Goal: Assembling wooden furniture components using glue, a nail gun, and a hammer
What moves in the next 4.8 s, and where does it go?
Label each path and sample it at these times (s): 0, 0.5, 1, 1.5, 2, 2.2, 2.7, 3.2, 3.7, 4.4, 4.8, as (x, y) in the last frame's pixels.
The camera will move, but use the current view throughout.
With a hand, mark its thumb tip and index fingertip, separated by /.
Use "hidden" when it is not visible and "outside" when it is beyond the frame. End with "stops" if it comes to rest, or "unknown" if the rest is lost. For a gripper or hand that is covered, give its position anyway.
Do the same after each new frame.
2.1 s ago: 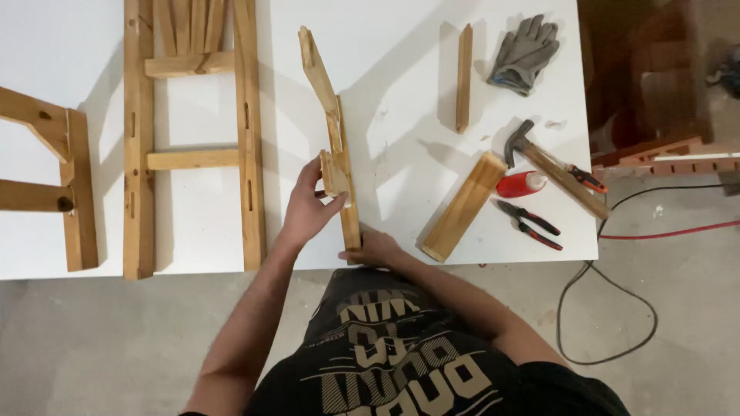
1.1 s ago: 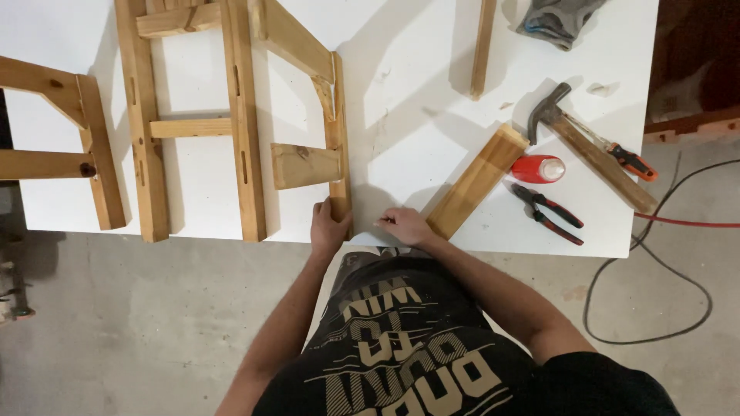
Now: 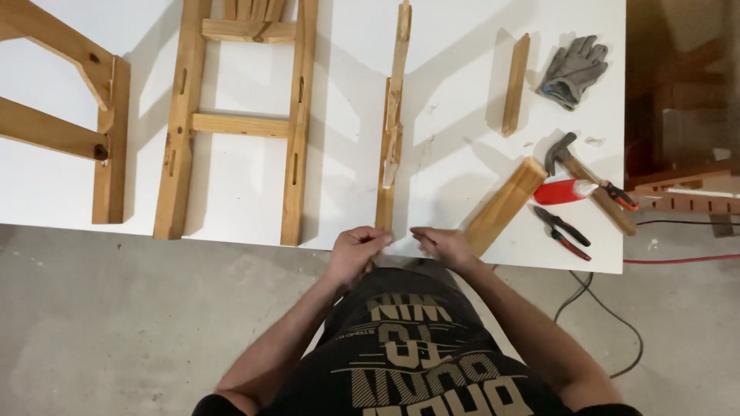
F-shaped wooden chair leg assembly: (391, 139) (393, 138) (435, 157) (452, 159) (444, 158) (441, 157) stops
narrow wooden rail with tenon ends: (515, 84) (515, 84) (515, 84) (515, 84) (515, 84) (515, 84) (515, 84) (513, 73) (456, 158) (363, 169) (363, 158)
left hand: (392, 240)/(388, 238) (400, 223)/(371, 200) (427, 224)/(411, 217) (448, 231)/(434, 218) (445, 234)/(421, 215) (438, 233)/(419, 218) (423, 226)/(410, 213) (380, 243)/(377, 258) (461, 180)/(449, 160) (353, 163)/(383, 156) (362, 171)/(359, 153)
right hand: (418, 239)/(410, 232) (448, 254)/(453, 258) (432, 215)/(433, 211) (430, 221)/(445, 215) (421, 214)/(442, 206) (421, 211)/(440, 202) (478, 163)/(479, 177) (507, 96)/(504, 98) (457, 192)/(448, 179) (441, 218)/(440, 228) (423, 216)/(423, 220)

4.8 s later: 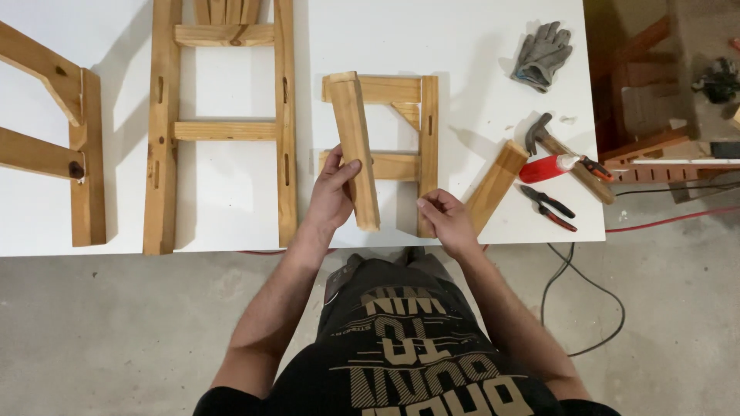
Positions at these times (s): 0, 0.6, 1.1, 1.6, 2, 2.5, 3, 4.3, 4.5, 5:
narrow wooden rail with tenon ends: (356, 150) (382, 170) (413, 176) (473, 154) (480, 147) (490, 150) (453, 148) (370, 185) (361, 187) (387, 195)
red glue bottle: (546, 169) (546, 169) (546, 169) (546, 169) (546, 169) (546, 169) (546, 169) (546, 169) (546, 169) (572, 152)
left hand: (356, 164)/(350, 146) (379, 169)/(376, 158) (428, 180)/(413, 162) (489, 163)/(463, 141) (503, 157)/(480, 145) (504, 168)/(481, 144) (465, 169)/(443, 148) (405, 191)/(389, 184) (384, 181)/(378, 183) (384, 192)/(389, 198)
right hand: (420, 202)/(421, 206) (402, 208)/(400, 198) (415, 206)/(415, 190) (482, 170)/(461, 165) (485, 176)/(476, 166) (495, 175)/(487, 168) (465, 180)/(461, 169) (491, 190)/(481, 193) (572, 177)/(531, 175) (583, 144)/(575, 137)

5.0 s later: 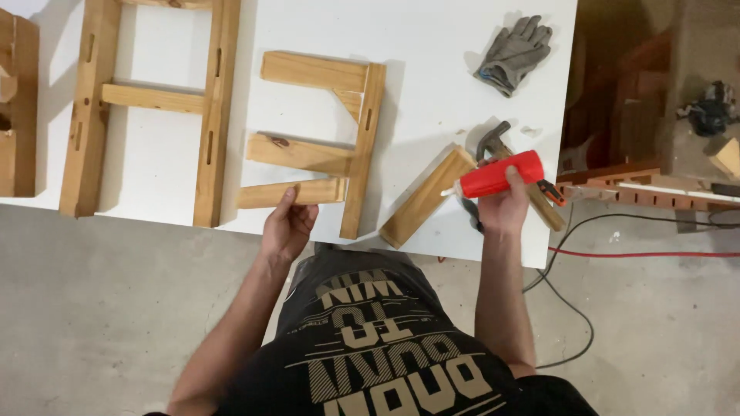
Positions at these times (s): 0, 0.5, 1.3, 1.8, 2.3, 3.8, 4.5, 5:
narrow wooden rail with tenon ends: (294, 193) (308, 189) (297, 198) (233, 190) (233, 188) (293, 188) (272, 177) (268, 178)
red glue bottle: (499, 174) (481, 177) (405, 191) (434, 190) (456, 186) (448, 172) (397, 187) (399, 185)
left hand: (290, 189)/(300, 196) (306, 187)/(319, 183) (292, 195)/(307, 192) (225, 187)/(237, 187) (223, 186)/(234, 185) (287, 177)/(301, 184) (293, 174)/(299, 177) (291, 177)/(296, 178)
right hand: (509, 167)/(508, 157) (494, 177)/(512, 135) (395, 188)/(424, 146) (432, 187)/(461, 160) (455, 178)/(483, 151) (438, 178)/(471, 131) (358, 197)/(394, 155) (363, 190)/(395, 152)

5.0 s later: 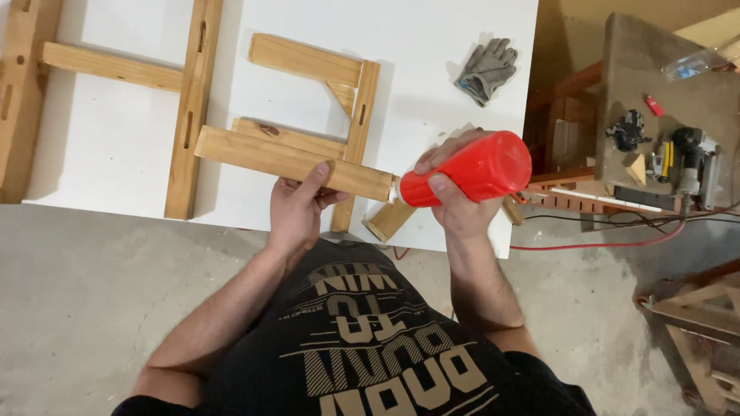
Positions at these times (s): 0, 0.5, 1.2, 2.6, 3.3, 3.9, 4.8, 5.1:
narrow wooden rail with tenon ends: (296, 164) (313, 171) (304, 181) (313, 170) (315, 169) (279, 157) (303, 176) (298, 173)
red glue bottle: (467, 173) (486, 166) (452, 166) (462, 164) (462, 162) (459, 170) (437, 141) (440, 156)
left hand: (323, 164)/(322, 166) (315, 164)/(323, 170) (293, 179)/(316, 177) (298, 163)/(323, 156) (307, 166)/(324, 166) (300, 161)/(293, 154) (289, 177)/(313, 169) (283, 173)/(310, 166)
right hand: (426, 178)/(463, 143) (461, 168)/(496, 132) (441, 177)/(444, 130) (432, 190)/(467, 131) (430, 177)/(464, 123) (400, 184)/(458, 137) (444, 130)/(431, 105) (442, 150)/(435, 120)

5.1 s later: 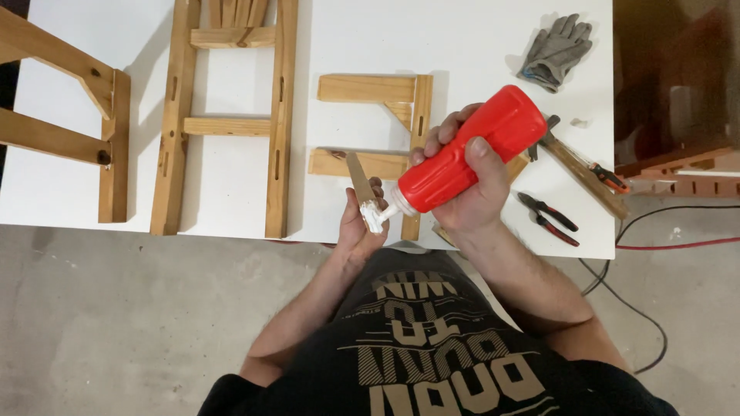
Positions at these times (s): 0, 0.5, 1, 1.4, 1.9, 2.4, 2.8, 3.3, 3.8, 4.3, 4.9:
narrow wooden rail with tenon ends: (363, 190) (342, 187) (321, 180) (349, 109) (430, 67) (433, 79) (435, 81) (431, 87) (421, 98) stops
red glue bottle: (471, 151) (554, 129) (499, 104) stops
left hand: (350, 191)/(373, 182) (333, 181)/(348, 172) (340, 184)/(329, 176) (378, 123)/(369, 118) (438, 104)/(428, 88) (436, 113)/(427, 99) (434, 116)/(428, 99) (433, 124)/(422, 108) (428, 127)/(420, 94) (430, 126)/(420, 102) (434, 124)/(426, 101)
right hand: (471, 146)/(466, 119) (587, 119)/(556, 115) (507, 92)/(494, 103) (518, 113)/(476, 136) (423, 77)/(432, 44) (426, 93)/(434, 62) (425, 94)/(434, 65) (421, 105)/(432, 80) (446, 153)/(441, 140) (428, 144)/(425, 124) (431, 156)/(418, 137)

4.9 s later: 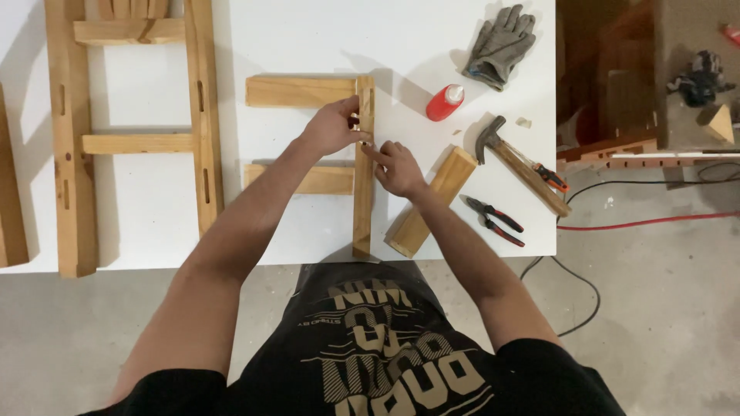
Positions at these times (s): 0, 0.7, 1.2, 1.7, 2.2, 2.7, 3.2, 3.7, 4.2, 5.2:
narrow wooden rail with tenon ends: (365, 113) (371, 114) (373, 112) (376, 109) (376, 109) (368, 114) (356, 120) (355, 126) (354, 125) (370, 113)
right hand: (378, 166)/(363, 147) (385, 163)/(369, 151) (370, 179)/(362, 154) (357, 163)/(363, 162) (384, 163)/(383, 153) (388, 160)/(365, 147) (385, 169)/(370, 160) (373, 144)/(355, 123) (374, 138)/(357, 123) (367, 174)/(365, 158)

